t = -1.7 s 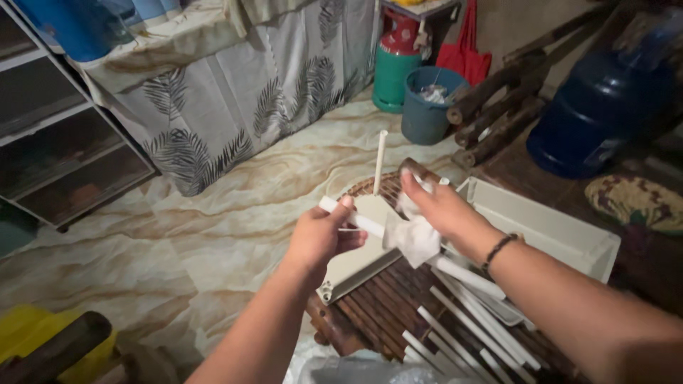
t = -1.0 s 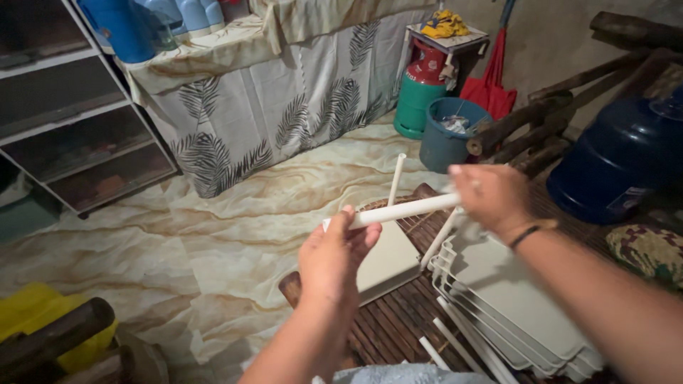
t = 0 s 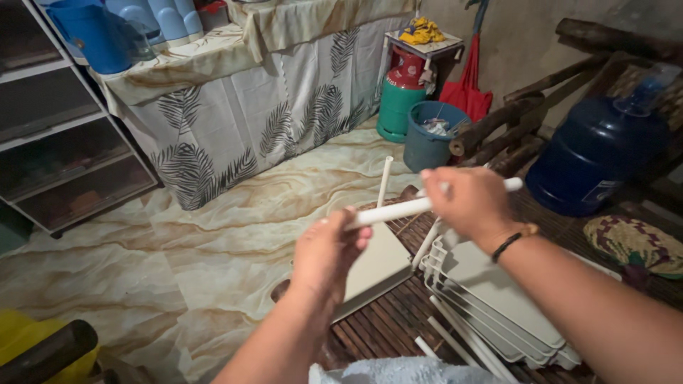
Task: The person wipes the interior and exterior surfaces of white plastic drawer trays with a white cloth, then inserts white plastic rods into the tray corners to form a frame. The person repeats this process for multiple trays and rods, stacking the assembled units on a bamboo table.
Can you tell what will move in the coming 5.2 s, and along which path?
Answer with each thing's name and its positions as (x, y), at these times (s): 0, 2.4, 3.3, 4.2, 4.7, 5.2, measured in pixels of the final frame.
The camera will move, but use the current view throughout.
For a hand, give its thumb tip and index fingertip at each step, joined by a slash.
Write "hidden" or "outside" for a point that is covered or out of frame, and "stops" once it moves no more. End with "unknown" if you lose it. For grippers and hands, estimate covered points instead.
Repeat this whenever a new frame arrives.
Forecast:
white plastic rod: (427, 204) (421, 174) (415, 175) (385, 173) (381, 172) (366, 160)
white cloth: (445, 189) (406, 167) (415, 158) (373, 170) (386, 112) (361, 151)
left hand: (347, 212)/(355, 217) (293, 4)/(273, 19) (376, 198)/(373, 223) (377, 201)/(398, 213) (370, 196)/(388, 218) (351, 183)/(368, 206)
right hand: (423, 176)/(432, 192) (385, 158)/(405, 172) (398, 151)/(406, 160) (397, 110)/(377, 118) (385, 116)/(371, 126) (362, 146)/(351, 156)

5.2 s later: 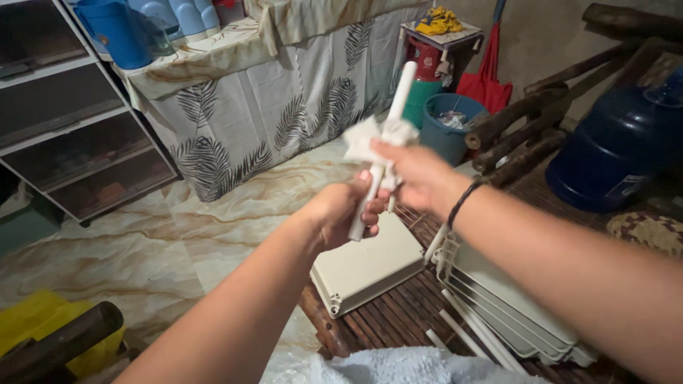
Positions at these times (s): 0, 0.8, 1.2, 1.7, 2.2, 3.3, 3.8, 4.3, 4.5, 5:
white plastic rod: (383, 153) (365, 205) (346, 193) (294, 199) (286, 207) (293, 223) (300, 221) (444, 179) (485, 235) (482, 233)
white cloth: (379, 144) (358, 199) (361, 214) (436, 265) (438, 267) (440, 259) (449, 269) (490, 300) (524, 331) outside
left hand: (368, 175)/(384, 199) (335, 187)/(342, 190) (320, 143)/(321, 152) (283, 171)/(279, 176) (286, 201)/(272, 194) (293, 215)/(283, 204) (303, 209)/(291, 195) (427, 163)/(425, 160) (460, 213)/(455, 217) (460, 231)/(463, 241)
right hand: (379, 139)/(368, 149) (353, 204)/(351, 215) (354, 222)/(362, 236) (433, 271)/(435, 278) (437, 273)/(435, 280) (436, 265)/(437, 268) (445, 274)/(446, 276) (489, 307)/(485, 313) (517, 335)/(521, 340) outside

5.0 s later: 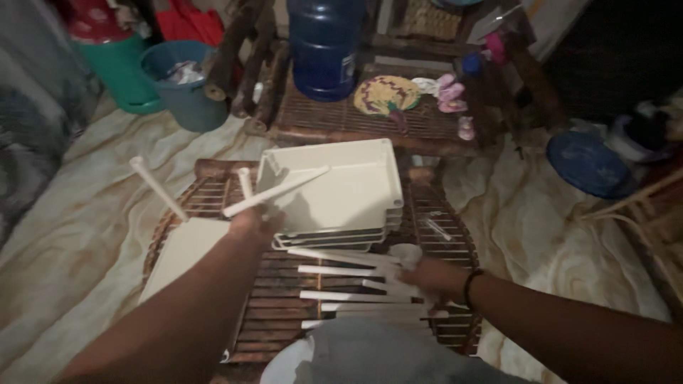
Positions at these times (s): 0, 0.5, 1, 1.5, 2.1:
white cloth: (402, 267) (393, 270) (361, 272) (342, 281) (301, 284)
white plastic rod: (347, 272) (347, 272) (347, 272) (347, 272) (299, 285)
left hand: (259, 203)/(268, 208) (246, 274)/(255, 280) (350, 374)/(350, 372) outside (291, 289)/(300, 296)
right hand: (397, 274)/(411, 277) (397, 278)/(404, 273) (364, 275)/(366, 266) (351, 286)/(349, 273) (311, 296)/(303, 283)

